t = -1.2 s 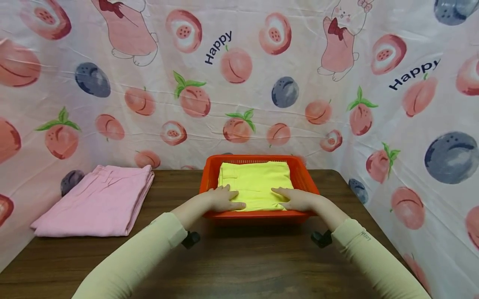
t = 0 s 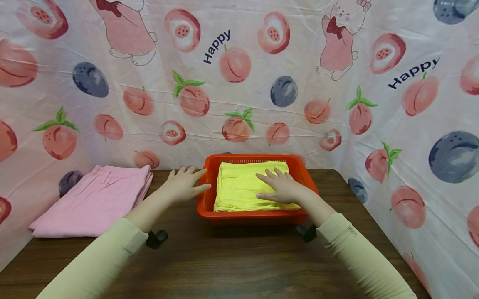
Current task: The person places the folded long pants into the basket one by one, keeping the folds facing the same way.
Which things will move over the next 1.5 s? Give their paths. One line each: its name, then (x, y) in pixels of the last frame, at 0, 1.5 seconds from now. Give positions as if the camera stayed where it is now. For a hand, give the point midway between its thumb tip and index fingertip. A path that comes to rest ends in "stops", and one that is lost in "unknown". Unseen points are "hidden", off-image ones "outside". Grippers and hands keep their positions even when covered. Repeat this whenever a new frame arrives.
left hand: (202, 177) (150, 186)
right hand: (248, 185) (199, 190)

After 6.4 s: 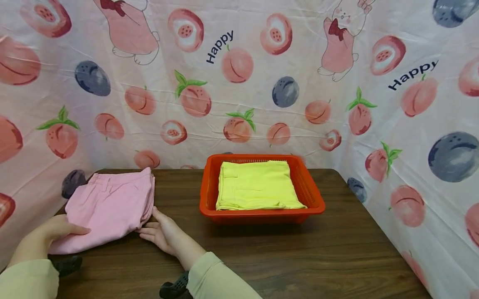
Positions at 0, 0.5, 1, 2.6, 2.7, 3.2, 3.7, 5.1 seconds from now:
folded pink pants: (111, 208) (114, 211) (119, 214) (123, 213) (123, 209) (122, 203) (125, 193) (186, 177)
right hand: (142, 209) (138, 218) (138, 220) (151, 217) (152, 213) (151, 208) (155, 198) (214, 176)

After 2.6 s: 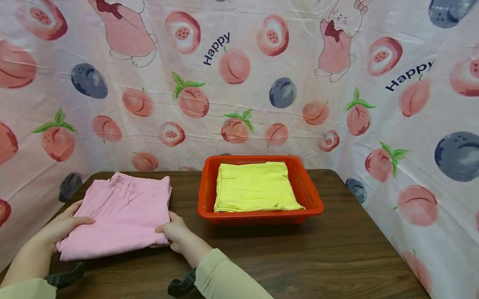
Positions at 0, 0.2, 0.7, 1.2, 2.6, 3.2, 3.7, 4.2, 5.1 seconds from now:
folded pink pants: (121, 215) (121, 212) (119, 206) (122, 195) (183, 179) (207, 177) (222, 178) (237, 183) (245, 180)
right hand: (148, 219) (149, 216) (149, 211) (152, 200) (211, 178) (233, 173) (247, 172) (262, 176) (280, 165)

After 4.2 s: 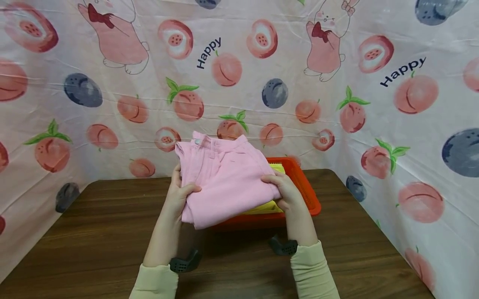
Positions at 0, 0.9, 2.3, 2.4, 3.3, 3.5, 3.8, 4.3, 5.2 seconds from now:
folded pink pants: (227, 179) (234, 175) (239, 174) (241, 175) (242, 185) (241, 186) (242, 186) (246, 187) (248, 178)
right hand: (251, 172) (267, 161) (265, 157) (268, 155) (274, 154) (273, 155) (273, 155) (270, 168) (268, 166)

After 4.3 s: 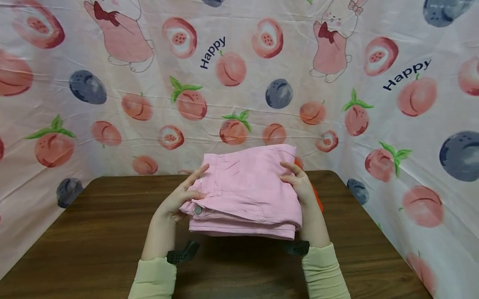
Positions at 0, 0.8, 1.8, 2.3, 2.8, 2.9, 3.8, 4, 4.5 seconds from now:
folded pink pants: (247, 188) (249, 179) (248, 162) (253, 162) (258, 167) (258, 168) (259, 176) (258, 179) (259, 184)
left hand: (200, 179) (208, 164) (219, 133) (214, 143) (219, 154) (219, 156) (219, 168) (220, 172) (219, 178)
right hand: (271, 169) (270, 167) (265, 171) (275, 165) (284, 163) (283, 162) (281, 167) (280, 172) (279, 180)

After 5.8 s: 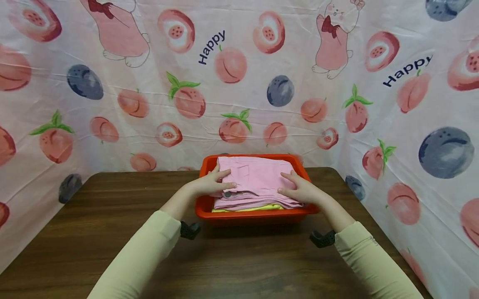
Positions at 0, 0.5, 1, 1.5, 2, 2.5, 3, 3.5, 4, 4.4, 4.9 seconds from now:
left hand: (225, 177) (226, 184) (224, 188) (226, 185) (225, 190) (227, 194) (227, 195) (224, 187) (233, 174) (238, 189) (237, 188)
right hand: (272, 181) (269, 191) (269, 196) (276, 191) (271, 190) (269, 189) (270, 190) (271, 189) (274, 176) (273, 181) (274, 183)

